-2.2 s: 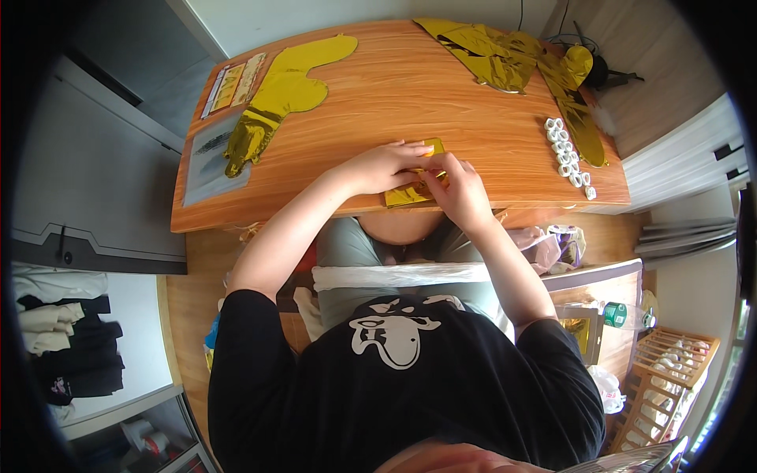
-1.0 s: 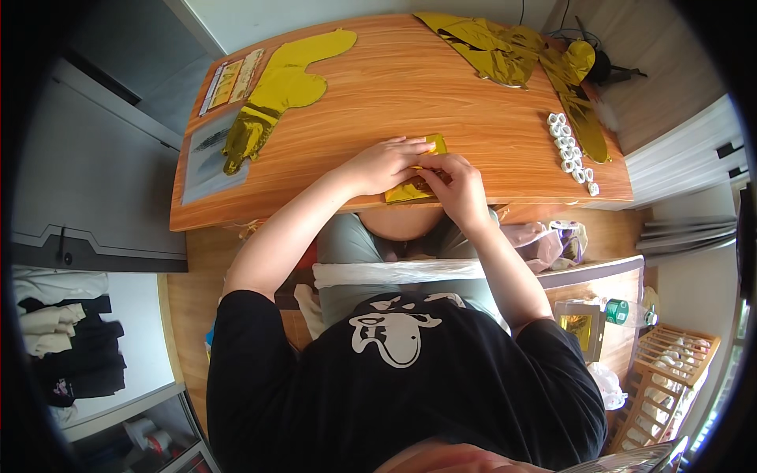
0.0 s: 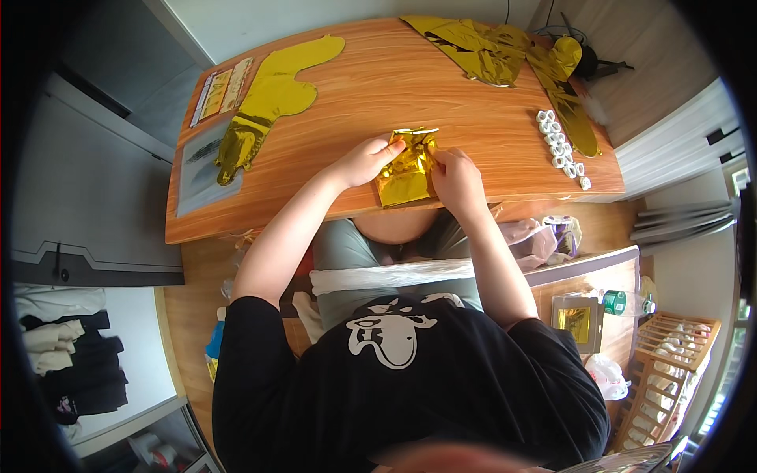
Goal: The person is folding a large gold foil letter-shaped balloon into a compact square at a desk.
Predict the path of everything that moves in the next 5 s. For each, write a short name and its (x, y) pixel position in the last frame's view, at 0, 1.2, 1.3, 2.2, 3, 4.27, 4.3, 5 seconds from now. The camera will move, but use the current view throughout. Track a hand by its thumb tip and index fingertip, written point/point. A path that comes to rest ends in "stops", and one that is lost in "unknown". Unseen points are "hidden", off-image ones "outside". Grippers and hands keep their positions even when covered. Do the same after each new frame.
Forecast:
left hand: (403, 142)/(405, 156) (404, 172)/(427, 150) stops
right hand: (436, 167)/(431, 151) (445, 178)/(452, 165) (444, 175)/(450, 163) (453, 184)/(454, 175) (456, 188)/(454, 179) (459, 185)/(462, 174) (460, 185)/(462, 174) (459, 182)/(451, 173)

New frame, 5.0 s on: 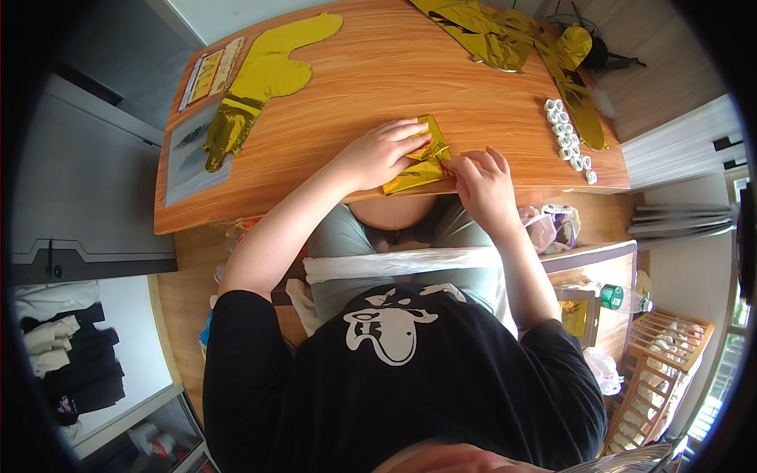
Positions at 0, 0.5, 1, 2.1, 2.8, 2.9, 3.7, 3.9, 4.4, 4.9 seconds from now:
folded gold foil balloon: (419, 158) (422, 159) (406, 153) (398, 149) (408, 145) (409, 144) (399, 145) stops
left hand: (405, 158)/(429, 135) (411, 158)/(427, 137) (371, 100)/(378, 84) (377, 134)/(367, 107) (383, 132)/(379, 102) (381, 131)/(387, 103) (377, 140)/(364, 101) (363, 149)/(356, 116) (365, 152)/(361, 126) (362, 164)/(362, 139)
right hand: (463, 170)/(454, 161) (447, 154)/(443, 144) (440, 159)/(435, 149) (420, 161)/(404, 142) (436, 118)/(436, 114) (435, 118)/(436, 114) (414, 159)/(410, 146) (416, 157)/(412, 144) stops

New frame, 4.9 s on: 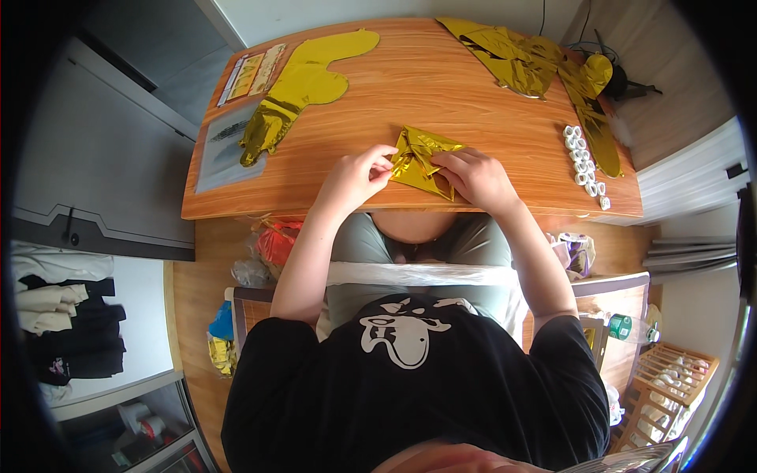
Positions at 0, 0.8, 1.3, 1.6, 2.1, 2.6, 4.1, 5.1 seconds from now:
folded gold foil balloon: (426, 162) (426, 161) (420, 165) (416, 168) (415, 166) (417, 169) (424, 174) (420, 181)
left hand: (390, 175)/(392, 151) (393, 170)/(399, 154) (396, 169)/(392, 161) (388, 185)/(383, 175) (387, 189)/(385, 173) (400, 198)/(393, 183) (412, 189)/(423, 152) (299, 420)/(321, 440)
right hand: (445, 171)/(439, 159) (443, 170)/(439, 161) (416, 168)/(403, 154) (422, 172)/(400, 159) (427, 172)/(403, 163) (420, 178)/(418, 173) (424, 208)/(424, 177) (439, 212)/(412, 194)

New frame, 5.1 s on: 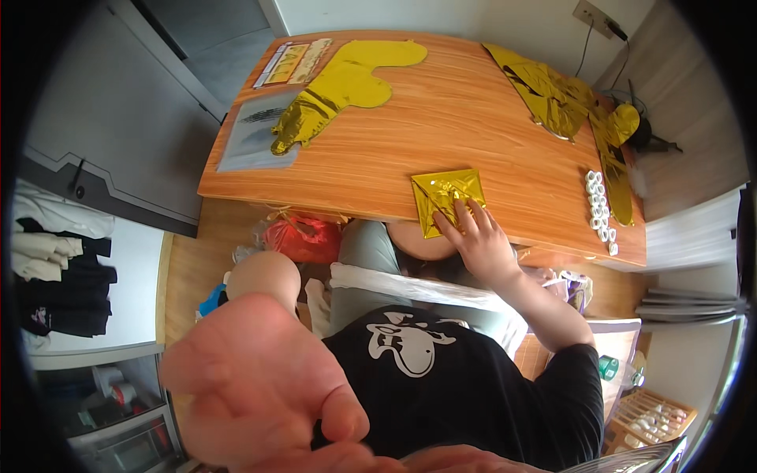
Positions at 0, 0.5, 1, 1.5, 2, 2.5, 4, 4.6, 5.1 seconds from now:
folded gold foil balloon: (448, 201) (454, 205) (451, 226) (506, 236) (573, 261) (607, 307) (499, 177) (486, 179) (482, 183)
printed card with gray back: (295, 61) (298, 60) (301, 59) (351, 8) (481, 181) (477, 175) stops
left hand: (342, 422)/(364, 442) (318, 34)/(317, 25) (324, 69)/(309, 74) (318, 24)/(315, 15) (447, 194)/(448, 175) (603, 258)/(611, 249) (461, 187)/(471, 151) (474, 203)/(483, 160) (469, 194)/(485, 159)
right hand: (461, 234)/(439, 212) (457, 237)/(440, 218) (476, 250)/(466, 232) (521, 243)/(522, 230) (582, 275)/(584, 259) (607, 323)/(613, 311) (514, 179)/(515, 175) (500, 184)/(518, 154) (482, 192)/(497, 158)

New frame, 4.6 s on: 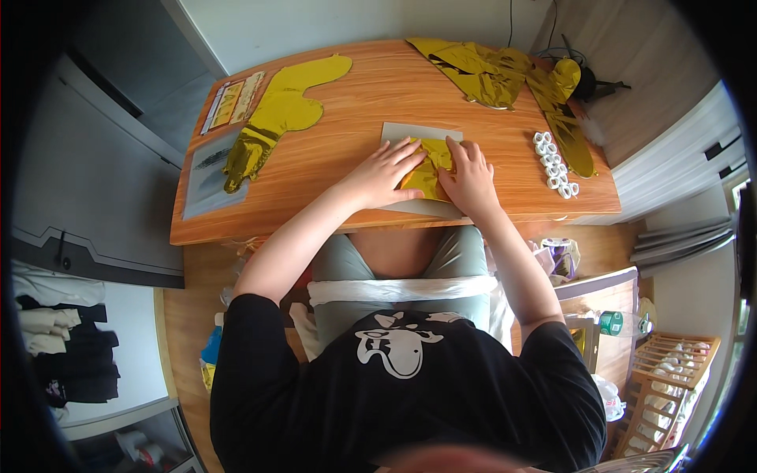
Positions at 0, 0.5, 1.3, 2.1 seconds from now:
left hand: (421, 195)/(421, 151) (414, 188)/(423, 150) (406, 202)/(423, 154) (399, 212)/(393, 142)
right hand: (444, 170)/(454, 136) (427, 182)/(436, 146) (441, 201)/(435, 144) (405, 189)/(418, 145)

